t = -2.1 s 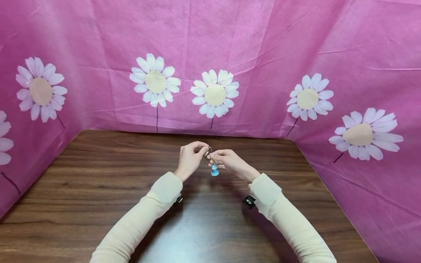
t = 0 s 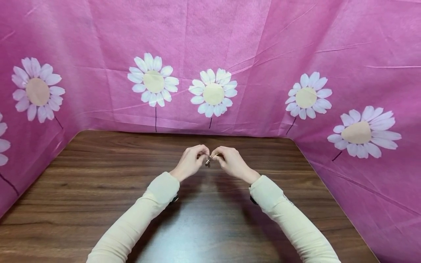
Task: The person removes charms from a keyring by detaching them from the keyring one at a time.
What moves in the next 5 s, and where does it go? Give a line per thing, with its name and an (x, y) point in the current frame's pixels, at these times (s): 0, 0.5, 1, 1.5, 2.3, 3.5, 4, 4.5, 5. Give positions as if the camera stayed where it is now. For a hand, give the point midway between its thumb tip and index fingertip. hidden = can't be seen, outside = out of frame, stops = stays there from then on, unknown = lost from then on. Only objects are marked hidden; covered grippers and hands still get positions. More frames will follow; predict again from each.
metal keyring with key: (208, 160) (206, 162) (209, 163) (208, 154) (205, 154) (210, 150) (212, 156) stops
left hand: (211, 157) (211, 158) (214, 158) (214, 153) (210, 151) (214, 147) (217, 152) (215, 151) (214, 149)

